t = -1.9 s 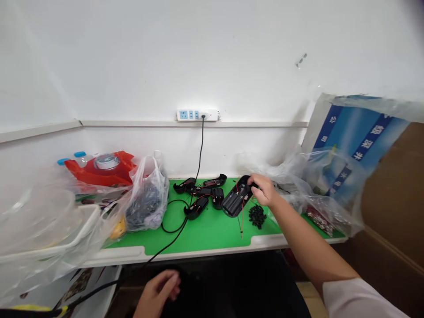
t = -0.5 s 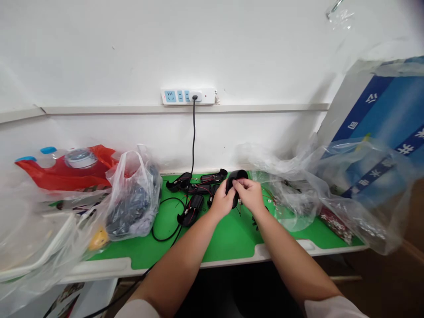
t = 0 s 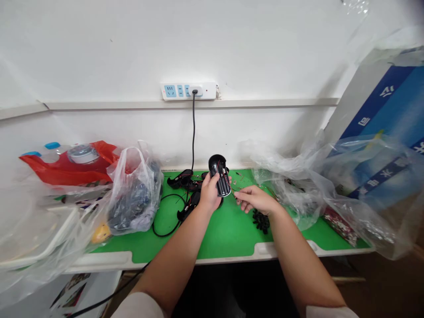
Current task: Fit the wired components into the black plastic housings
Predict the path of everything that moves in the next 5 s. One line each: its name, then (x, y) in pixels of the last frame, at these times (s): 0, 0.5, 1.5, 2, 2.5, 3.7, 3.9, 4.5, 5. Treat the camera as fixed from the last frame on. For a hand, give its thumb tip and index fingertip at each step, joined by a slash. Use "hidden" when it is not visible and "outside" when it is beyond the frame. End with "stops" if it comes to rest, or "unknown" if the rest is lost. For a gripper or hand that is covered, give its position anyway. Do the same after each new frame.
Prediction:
black plastic housing with wires: (220, 175) (217, 175) (229, 190) stops
left hand: (221, 173)/(220, 170) (218, 173)/(216, 171) (237, 188)/(232, 177) (232, 186)/(226, 175) stops
right hand: (236, 193)/(238, 202) (235, 190)/(239, 199) (258, 209)/(265, 213) (254, 205)/(255, 208) (238, 180)/(237, 178) (237, 184)/(236, 185) (237, 183)/(236, 184) (234, 184)/(234, 191) (235, 190)/(228, 192)

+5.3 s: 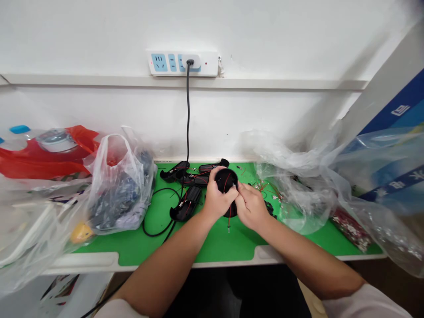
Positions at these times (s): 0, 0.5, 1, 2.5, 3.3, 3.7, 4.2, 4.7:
black plastic housing with wires: (227, 190) (239, 197) (239, 185) hidden hidden hidden hidden hidden
black plastic housing with wires: hidden hidden (214, 189) (242, 204) (244, 183) (234, 190) stops
left hand: (234, 186)/(226, 169) (246, 197)/(242, 176) (251, 197)/(246, 178) (139, 305)/(139, 304) (248, 196)/(244, 182) (243, 201)/(238, 188) (245, 204)/(236, 190) (245, 204)/(237, 189)
right hand: (236, 193)/(227, 189) (249, 181)/(243, 165) (249, 185)/(242, 169) (269, 224)/(269, 222) (279, 213)/(272, 205) (260, 222)/(253, 211) (270, 220)/(260, 220) (271, 216)/(266, 214)

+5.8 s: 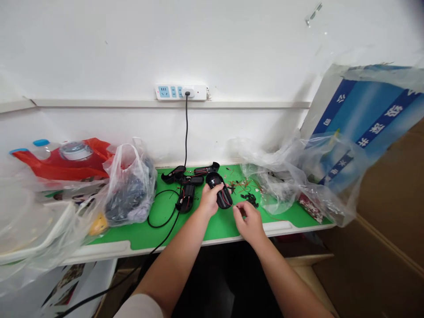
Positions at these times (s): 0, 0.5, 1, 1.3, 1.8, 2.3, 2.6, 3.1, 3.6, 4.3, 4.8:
black plastic housing with wires: (219, 190) (220, 191) (221, 192) (220, 192) (221, 192) (223, 195) (222, 195) (222, 193) (224, 195) stops
small black plastic clip: hidden hidden hidden hidden hidden (252, 204) (233, 188) (235, 188) (235, 192) (234, 192) hidden
left hand: (224, 184)/(219, 181) (225, 187)/(221, 182) (227, 188)/(221, 183) (226, 187)/(219, 182) (227, 188)/(221, 182) (229, 190)/(225, 184) (228, 189)/(223, 184) (229, 189)/(222, 180) (231, 192)/(223, 178) stops
right hand: (235, 209)/(235, 211) (253, 208)/(250, 208) (243, 208)/(245, 211) (245, 198)/(240, 197) (255, 216)/(255, 220) (252, 205)/(252, 205) (236, 191)/(235, 185) (240, 190)/(235, 188) (236, 193)/(235, 190) (234, 194)/(232, 193) (232, 198)/(228, 203)

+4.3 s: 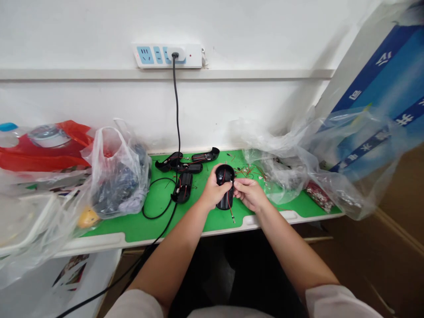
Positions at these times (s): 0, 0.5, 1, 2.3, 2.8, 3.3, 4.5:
black plastic housing with wires: (225, 186) (224, 186) (224, 187) (185, 261) hidden hidden hidden
black plastic housing with wires: (183, 186) (183, 186) (183, 186) (183, 186) (195, 182) (228, 185) (220, 176)
left hand: (231, 183)/(225, 166) (230, 184)/(223, 168) (230, 184)/(225, 168) (187, 277)/(181, 240) unknown
right hand: (234, 184)/(232, 182) (231, 188)/(227, 193) (231, 190)/(224, 191) (201, 210)/(188, 203) (193, 204)/(191, 197) (236, 199)/(239, 200) (232, 191)/(229, 190)

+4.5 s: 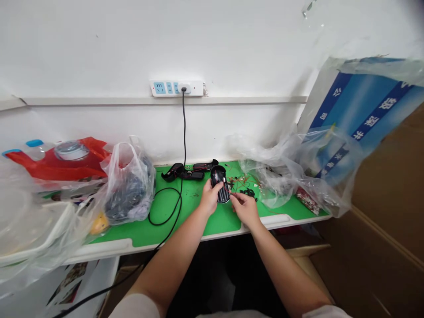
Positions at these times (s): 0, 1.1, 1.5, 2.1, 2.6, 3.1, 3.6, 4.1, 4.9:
black plastic housing with wires: (221, 184) (219, 189) (218, 190) (219, 191) (220, 192) (221, 193) (220, 193) (220, 194) (222, 198)
left hand: (224, 182)/(220, 180) (225, 185)/(219, 181) (223, 186)/(218, 181) (224, 186)/(218, 179) (227, 187)/(219, 177) (226, 188)/(218, 174) (225, 188)/(219, 175) (225, 190)/(219, 177) (230, 193)/(229, 185)
right hand: (231, 196)/(229, 196) (237, 201)/(236, 203) (235, 194)/(234, 195) (233, 189)/(231, 181) (232, 187)/(230, 183) (230, 188)/(229, 186) (228, 188)/(227, 195) (228, 195)/(222, 195) (233, 185)/(228, 174)

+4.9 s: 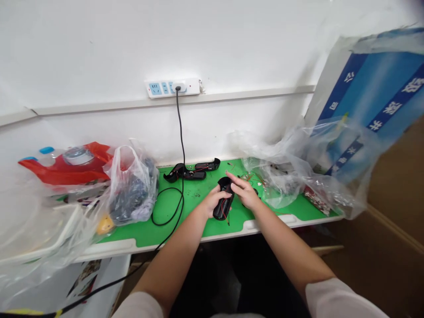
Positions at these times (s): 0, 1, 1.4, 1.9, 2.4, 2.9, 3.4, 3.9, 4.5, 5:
black plastic housing with wires: (223, 199) (232, 215) hidden hidden hidden hidden hidden hidden hidden hidden
black plastic housing with wires: (207, 165) (207, 165) (204, 167) (209, 148) (216, 172) (220, 192) (219, 182) (221, 186) stops
left hand: (231, 194)/(230, 185) (237, 226)/(234, 201) unknown
right hand: (233, 185)/(228, 174) (231, 167)/(225, 166) (210, 159)/(215, 168) (217, 153)/(221, 145) (229, 161)/(223, 160) (229, 178)/(222, 176) (228, 174)/(222, 166) (229, 178)/(223, 168) (224, 196)/(217, 196) (222, 195)/(217, 195)

